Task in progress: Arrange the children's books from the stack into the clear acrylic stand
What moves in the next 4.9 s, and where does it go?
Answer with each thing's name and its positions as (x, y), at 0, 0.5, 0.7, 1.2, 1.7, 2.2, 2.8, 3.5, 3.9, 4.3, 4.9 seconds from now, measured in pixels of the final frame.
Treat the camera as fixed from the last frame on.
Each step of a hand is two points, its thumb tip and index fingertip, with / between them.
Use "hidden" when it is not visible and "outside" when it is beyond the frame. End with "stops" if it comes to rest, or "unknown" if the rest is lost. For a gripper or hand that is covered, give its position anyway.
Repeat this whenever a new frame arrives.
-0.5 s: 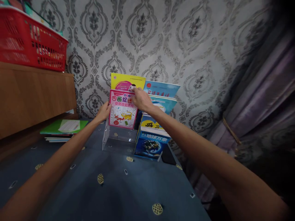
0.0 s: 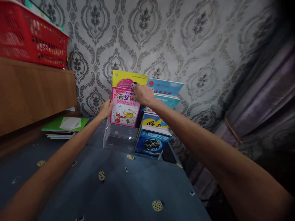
left hand: (112, 102)/(113, 105) (113, 103)/(113, 106) (112, 102)/(113, 106) (111, 105)/(112, 105) (112, 106)/(112, 106) (113, 102)/(111, 106) (113, 104)/(113, 103) (113, 102)/(112, 102) (112, 102)/(111, 102) (113, 101)/(112, 100) (114, 101)/(112, 99)

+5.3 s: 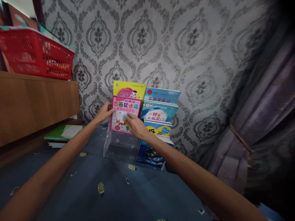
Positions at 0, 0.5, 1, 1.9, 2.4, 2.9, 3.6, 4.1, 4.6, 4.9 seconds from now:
green picture book: (67, 132) (67, 132) (68, 133) (68, 146) (69, 166) (75, 174) (94, 184) (111, 191) stops
left hand: (114, 109)/(112, 107) (100, 126)/(99, 124) (79, 143)/(74, 135) (70, 161)/(77, 156) (74, 182)/(80, 178) (68, 170)/(62, 164) (86, 178)/(83, 168) (103, 180)/(100, 175) (110, 172)/(111, 169) (110, 173)/(111, 168)
right hand: (129, 122)/(125, 121) (127, 130)/(122, 130) (118, 179)/(112, 176) (120, 191)/(114, 189) (119, 191)/(113, 189) (119, 192)/(112, 189) (119, 188)/(112, 184) (118, 190)/(113, 187) (118, 189)/(118, 174) (129, 187)/(128, 173)

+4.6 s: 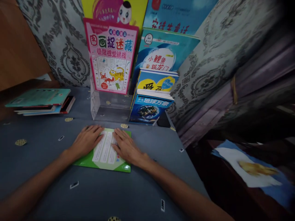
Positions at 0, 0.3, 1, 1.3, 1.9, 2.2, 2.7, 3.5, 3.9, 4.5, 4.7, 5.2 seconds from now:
green picture book: (103, 149) (103, 149) (103, 149) (103, 149) (103, 149) (103, 149) (103, 149) (104, 149) (102, 147) (112, 152) (118, 142) (106, 155)
left hand: (102, 134)/(103, 130) (102, 134)/(103, 130) (100, 133)/(102, 130) (89, 129)/(87, 132) (92, 134)/(89, 133) (92, 133)/(89, 133) (92, 133)/(89, 133) (72, 165)/(81, 154) (94, 160)/(99, 158) (92, 162)/(92, 169) (88, 154)/(88, 162) (92, 145)/(90, 136)
right hand: (111, 146)/(111, 133) (122, 143)/(122, 131) (123, 142)/(122, 132) (123, 142)/(123, 131) (122, 145)/(121, 136) (121, 169)/(121, 145) (123, 174)/(119, 158) (123, 172)/(119, 164) (125, 167)/(121, 162) (130, 157)/(130, 151) (135, 148)/(133, 143) (120, 149)/(116, 152)

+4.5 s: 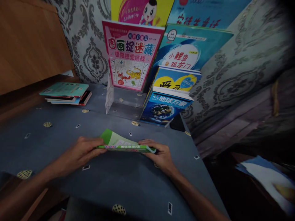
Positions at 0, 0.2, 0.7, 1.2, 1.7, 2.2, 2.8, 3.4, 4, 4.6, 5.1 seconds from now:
green picture book: (124, 143) (131, 133) (116, 146) stops
left hand: (105, 148)/(104, 154) (104, 138)/(102, 147) (105, 134)/(103, 127) (109, 126)/(112, 124) (107, 127)/(112, 123) (109, 127)/(112, 124) (127, 158)/(137, 159) (118, 155)/(129, 154) (108, 128)/(112, 123) (107, 130)/(112, 123) (106, 123)/(106, 115)
right hand: (140, 152)/(140, 146) (146, 142)/(145, 139) (131, 142)/(126, 146) (134, 139)/(142, 151) (109, 130)/(109, 121) (138, 129)/(131, 123) (135, 132)/(132, 124) (133, 134)/(131, 126) (95, 175)/(92, 161) (126, 149)/(127, 136) (126, 149)/(128, 136)

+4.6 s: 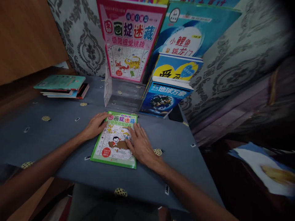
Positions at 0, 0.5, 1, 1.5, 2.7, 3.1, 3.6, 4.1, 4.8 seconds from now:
green picture book: (117, 138) (117, 138) (117, 135) (118, 129) (116, 128) (117, 129) (118, 126) (119, 116) (121, 122)
left hand: (107, 122)/(111, 115) (106, 115)/(105, 108) (116, 126)/(118, 120) (110, 121)/(112, 116) (108, 127)/(113, 120) (109, 127)/(116, 118) (109, 129)/(117, 119) (113, 123)/(115, 116) (111, 128)/(114, 124)
right hand: (126, 139)/(127, 128) (126, 140)/(128, 128) (127, 140)/(129, 126) (133, 130)/(128, 133) (132, 131)/(128, 134) (132, 132)/(128, 134) (133, 130)/(129, 132) (136, 125)/(131, 128) (139, 133)/(136, 138)

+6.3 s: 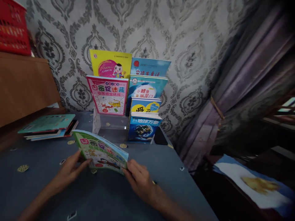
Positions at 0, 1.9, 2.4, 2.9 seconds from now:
green picture book: (102, 153) (95, 128) (98, 114) (102, 103)
right hand: (124, 169)/(119, 170) (110, 143)/(108, 142) (117, 134)/(113, 134) (120, 115)/(119, 119)

